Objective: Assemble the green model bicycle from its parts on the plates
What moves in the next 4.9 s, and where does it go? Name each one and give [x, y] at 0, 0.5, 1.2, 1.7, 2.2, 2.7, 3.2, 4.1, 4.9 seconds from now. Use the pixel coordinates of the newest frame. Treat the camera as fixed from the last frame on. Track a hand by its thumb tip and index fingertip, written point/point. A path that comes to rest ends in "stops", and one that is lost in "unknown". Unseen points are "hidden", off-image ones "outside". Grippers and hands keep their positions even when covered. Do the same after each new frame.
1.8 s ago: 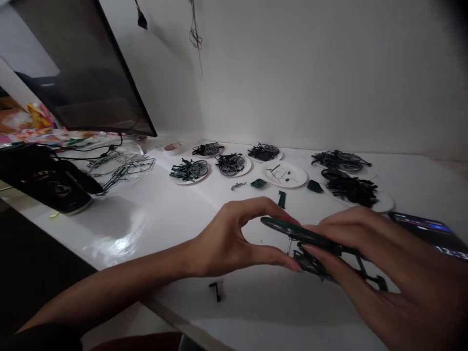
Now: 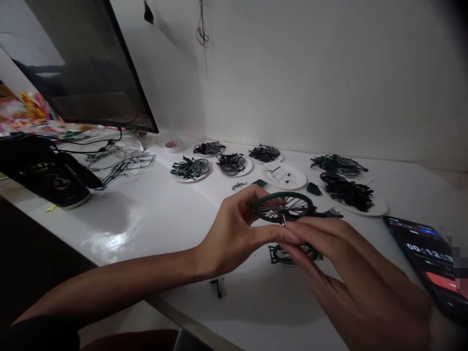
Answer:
green model bicycle: [291, 224] [291, 222] [302, 220] [311, 234] [308, 241] [302, 234] [304, 239] [311, 245] [306, 243]
thin silver axle pin: [284, 220] [287, 224] [314, 225] [339, 235] [326, 241] [317, 238] [318, 244] hidden hidden
left hand: [306, 241]/[280, 209] [307, 252]/[286, 215] [305, 262]/[313, 213] [309, 261]/[330, 234] [312, 262]/[312, 241] [298, 249]/[307, 230] [297, 255]/[312, 235] [304, 261]/[319, 248] [304, 258]/[309, 248]
right hand: [299, 248]/[281, 234] [315, 264]/[289, 243] [330, 238]/[318, 233] [347, 228]/[339, 259] [329, 229]/[330, 270] [325, 234]/[330, 276] [327, 231]/[325, 283] [319, 236]/[333, 290] [304, 234]/[317, 273]

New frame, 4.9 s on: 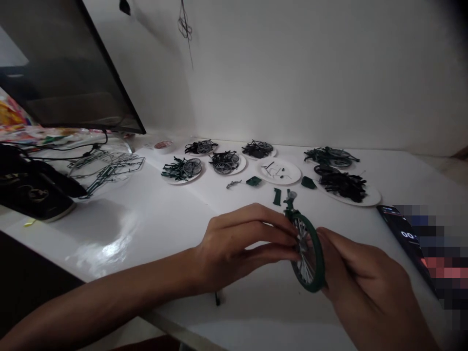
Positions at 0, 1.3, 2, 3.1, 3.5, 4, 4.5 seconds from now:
green model bicycle: [303, 244] [298, 241] [304, 268] [296, 232] [287, 228] [289, 222] [291, 227]
left hand: [302, 261]/[307, 250] [297, 249]/[295, 238] [302, 270]/[299, 262] [287, 237]/[287, 236] [303, 256]/[282, 210] [291, 236]/[279, 202] [293, 247]/[295, 222]
right hand: [301, 235]/[316, 275] [303, 255]/[280, 241] [307, 263]/[309, 295] [305, 245]/[286, 217] [297, 235]/[284, 225] [300, 225]/[297, 208] [300, 228]/[309, 207]

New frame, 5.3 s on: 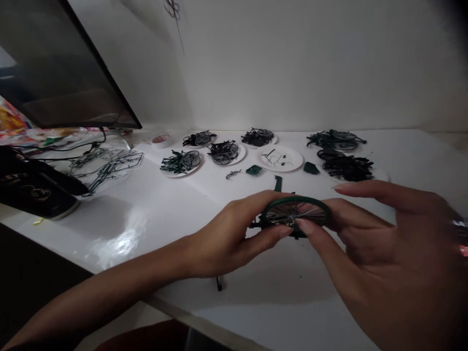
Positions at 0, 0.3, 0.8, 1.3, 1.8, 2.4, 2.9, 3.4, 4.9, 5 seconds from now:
green model bicycle: [291, 215] [293, 219] [285, 215] [286, 217] [286, 218] [283, 220] [284, 216] [284, 213] [302, 183] [296, 194]
left hand: [292, 234]/[302, 208] [288, 240]/[310, 204] [288, 234]/[312, 206] [287, 236]/[307, 209] [287, 238]/[310, 204] [286, 236]/[306, 205] [285, 236]/[313, 200] [282, 233]/[307, 205] [229, 192]/[234, 194] [230, 189]/[235, 189]
right hand: [305, 219]/[337, 188] [309, 220]/[341, 190] [301, 222]/[299, 193] [302, 220]/[292, 200] [298, 224]/[287, 206] [299, 227]/[293, 206] [299, 232]/[288, 218] [307, 233]/[292, 225] [340, 180]/[341, 171] unknown

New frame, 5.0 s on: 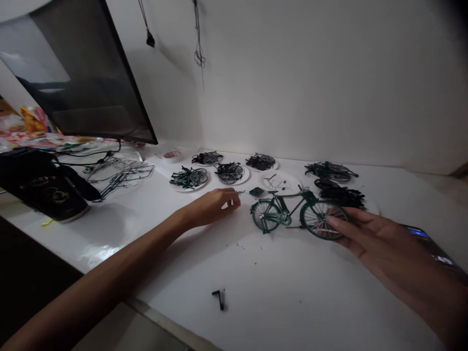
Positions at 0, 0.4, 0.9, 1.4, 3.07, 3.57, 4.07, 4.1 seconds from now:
green model bicycle: [296, 219] [273, 259] [280, 275] [279, 277] [276, 274] [275, 263] [282, 243] [282, 244]
left hand: [235, 207]/[239, 208] [251, 188]/[259, 187] [255, 190]/[253, 195] [250, 190]/[253, 192] [262, 206]/[258, 212] [265, 206]/[267, 208] [308, 225]/[314, 227] [307, 225]/[313, 227]

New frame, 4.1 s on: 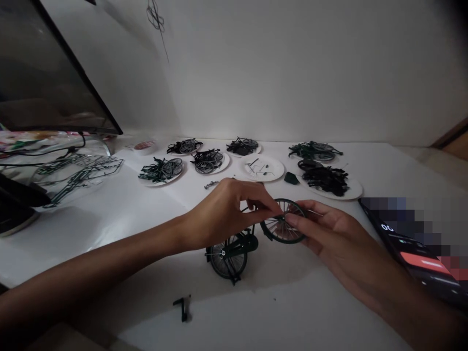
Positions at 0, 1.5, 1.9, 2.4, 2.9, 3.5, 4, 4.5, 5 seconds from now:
green model bicycle: [252, 237] [268, 221] [267, 223] [263, 224] [259, 225] [261, 225] [262, 225] [261, 225] [259, 229]
left hand: [278, 213]/[285, 215] [280, 217]/[281, 212] [281, 217]/[281, 213] [285, 218]/[287, 216] [283, 219]/[284, 214] [284, 220]/[286, 216] [283, 219]/[284, 216] [281, 216]/[285, 213] [286, 219]/[288, 210]

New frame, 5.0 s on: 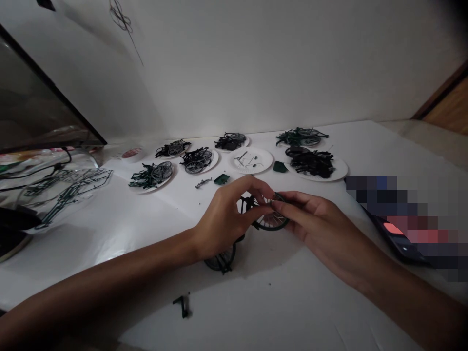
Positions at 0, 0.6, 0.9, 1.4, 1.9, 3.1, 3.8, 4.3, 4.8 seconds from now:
green model bicycle: [247, 220] [247, 220] [248, 219] [247, 229] [241, 232] [238, 233] [239, 226] [237, 240] [258, 220]
left hand: [272, 208]/[272, 198] [270, 208]/[271, 195] [275, 208]/[274, 192] [277, 210]/[273, 199] [268, 203]/[268, 202] [270, 215]/[271, 221] [258, 215]/[261, 227] [248, 232]/[249, 255] [268, 204]/[268, 202]
right hand: [273, 198]/[266, 196] [273, 196]/[265, 194] [272, 195]/[266, 190] [270, 196]/[265, 192] [267, 198]/[266, 193] [263, 202]/[270, 200] [255, 217]/[265, 208] [249, 227]/[256, 222] [272, 200]/[276, 189]

